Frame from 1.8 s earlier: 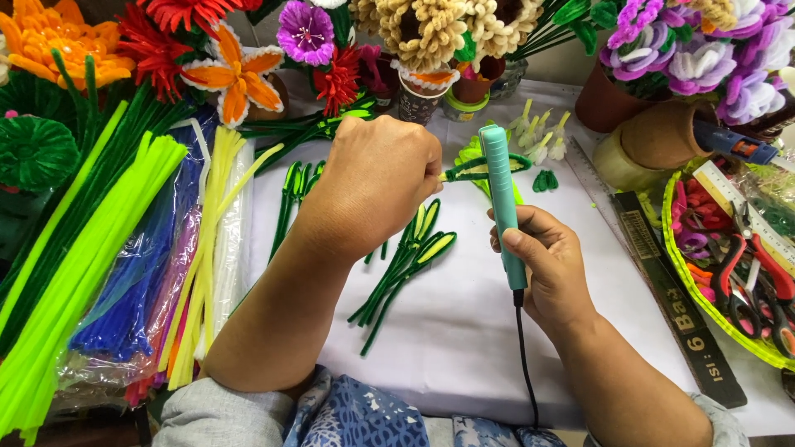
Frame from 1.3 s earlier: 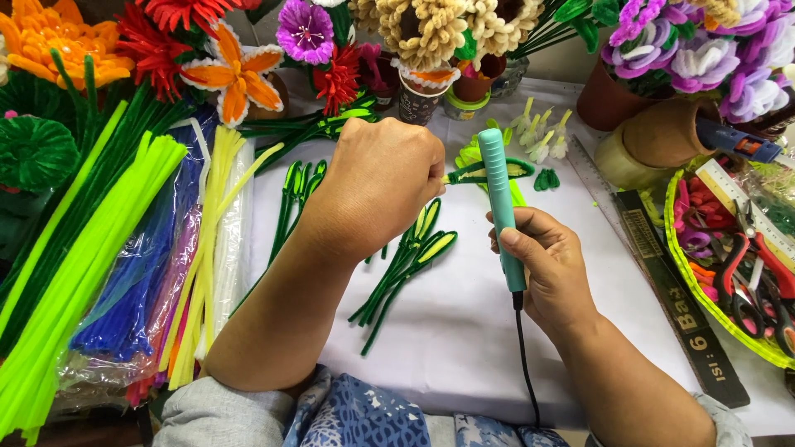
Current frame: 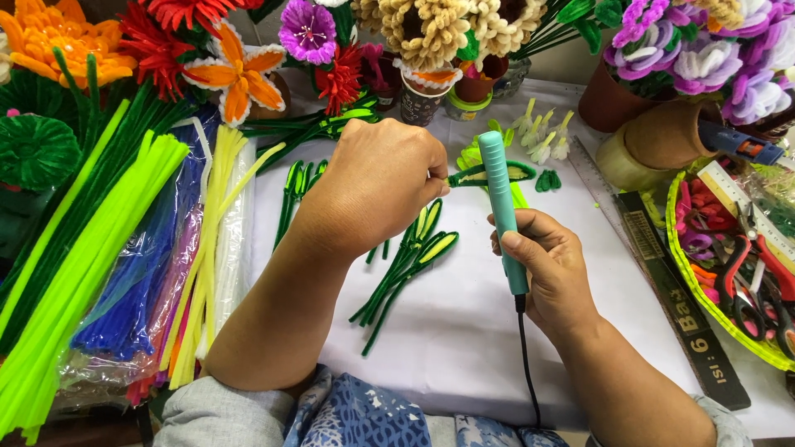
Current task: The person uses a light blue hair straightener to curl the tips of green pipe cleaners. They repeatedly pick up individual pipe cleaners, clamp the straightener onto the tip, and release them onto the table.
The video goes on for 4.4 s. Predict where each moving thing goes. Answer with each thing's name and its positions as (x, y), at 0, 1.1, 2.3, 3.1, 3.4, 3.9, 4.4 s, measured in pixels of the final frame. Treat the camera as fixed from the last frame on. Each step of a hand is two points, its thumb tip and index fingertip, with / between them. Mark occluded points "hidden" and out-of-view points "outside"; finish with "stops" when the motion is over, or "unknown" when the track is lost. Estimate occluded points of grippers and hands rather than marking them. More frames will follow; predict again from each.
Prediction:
left hand: (444, 181)/(437, 189) (440, 178)/(428, 191) (442, 189)/(428, 193) (441, 190)/(427, 195) (442, 189)/(428, 194) (435, 184)/(421, 196) (430, 178)/(418, 194)

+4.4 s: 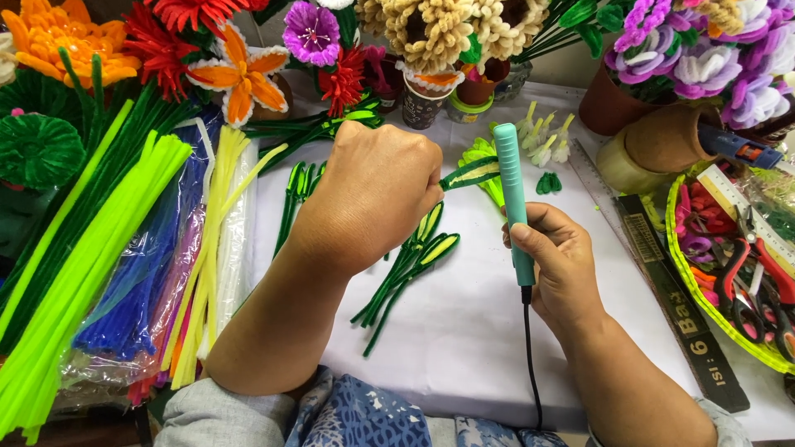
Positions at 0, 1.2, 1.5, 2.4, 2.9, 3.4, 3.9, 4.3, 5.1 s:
light blue hair straightener: (514, 205) (516, 206) (516, 206) (516, 207) (517, 207) (504, 215) (507, 214) (509, 213) (494, 223)
green and yellow pipe cleaner leaf: (479, 171) (480, 174) (480, 174) (480, 174) (480, 174) (480, 179) (485, 178) (486, 178) (500, 180)
right hand: (514, 229)/(505, 214) (514, 231)/(512, 218) (514, 232)/(513, 219) (514, 232)/(512, 220) (514, 231)/(511, 221) (507, 241)/(499, 231) (509, 240)/(503, 226) (511, 239)/(504, 228) (499, 248)/(492, 232)

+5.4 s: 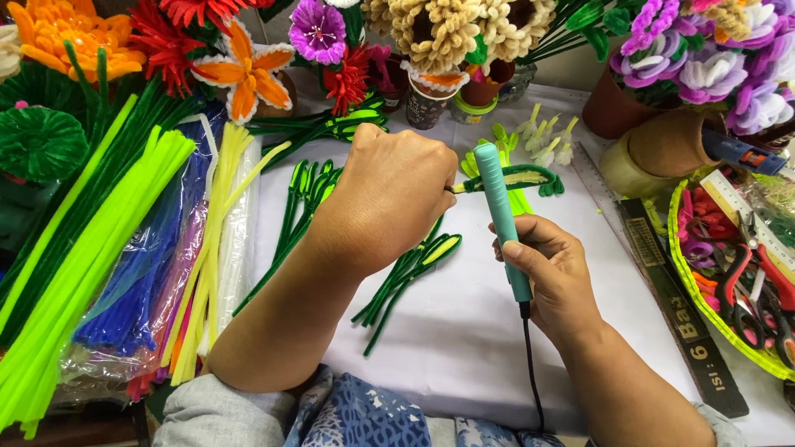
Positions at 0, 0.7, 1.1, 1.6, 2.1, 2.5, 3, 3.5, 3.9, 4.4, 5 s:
light blue hair straightener: (502, 222) (530, 194) (528, 193) (527, 195) (540, 189) (549, 185) (558, 180) (537, 186) (511, 200) (494, 211) (482, 223)
green and yellow pipe cleaner leaf: (508, 179) (420, 164) stops
green and yellow pipe cleaner leaf: hidden hidden hidden hidden hidden hidden (456, 217) (455, 160) (468, 150) (488, 163) (500, 182)
left hand: (449, 192)/(436, 196) (386, 179)/(386, 180) (389, 184)/(389, 182) (442, 259)/(419, 224) (464, 241)/(447, 214) (465, 259)/(440, 224) (452, 262)/(450, 259) (441, 193)/(444, 207) (439, 180)/(448, 159) (443, 188)/(451, 169) (448, 202)/(435, 178)
right hand: (506, 248)/(501, 232) (528, 213)/(518, 205) (527, 212)/(520, 202) (527, 215)/(519, 203) (536, 212)/(527, 201) (546, 212)/(537, 200) (553, 206)/(546, 191) (537, 207)/(529, 197) (512, 224)/(506, 212) (493, 232)/(486, 221) (483, 244)/(476, 235)

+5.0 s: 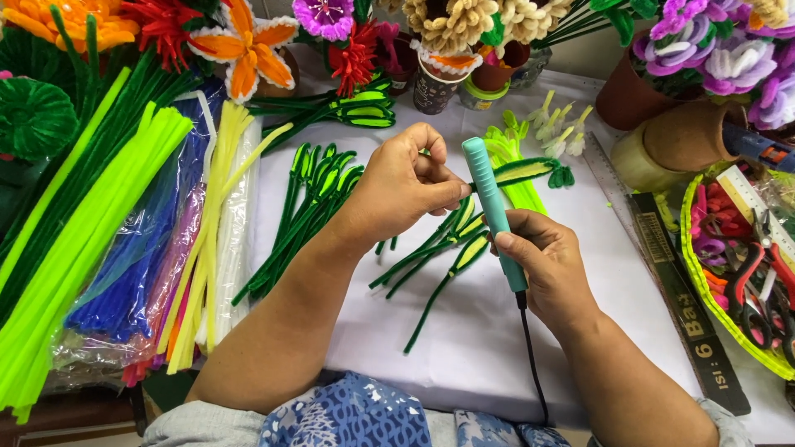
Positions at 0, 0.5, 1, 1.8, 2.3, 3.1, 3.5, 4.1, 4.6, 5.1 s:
left hand: (460, 192)/(447, 166) (466, 196)/(462, 175) (470, 192)/(474, 191) (467, 195)/(472, 200) (468, 194)/(474, 201) (468, 196)/(472, 204) stops

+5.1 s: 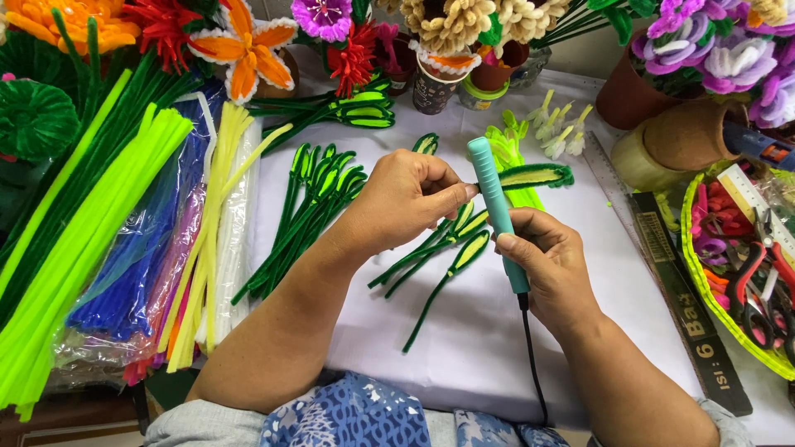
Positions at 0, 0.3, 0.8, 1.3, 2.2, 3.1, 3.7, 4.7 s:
light blue hair straightener: (498, 215) (498, 215) (498, 215) (499, 214) (499, 214) (499, 215) (513, 205) (499, 213)
green and yellow pipe cleaner leaf: (525, 178) (525, 177) (526, 177) (526, 177) (525, 177) (525, 177) (510, 162) (508, 157)
left hand: (466, 196)/(466, 206) (466, 196)/(466, 206) (460, 198)/(462, 210) (459, 197)/(465, 205) (459, 199)/(466, 204) (458, 202)/(465, 206) (449, 192)/(458, 202) (455, 180)/(462, 180)
right hand: (498, 240)/(490, 230) (499, 240)/(491, 230) (498, 240)/(491, 229) (499, 239)/(493, 230) (499, 239)/(493, 230) (500, 238)/(492, 228) (514, 229)/(503, 215) (500, 237)/(493, 225)

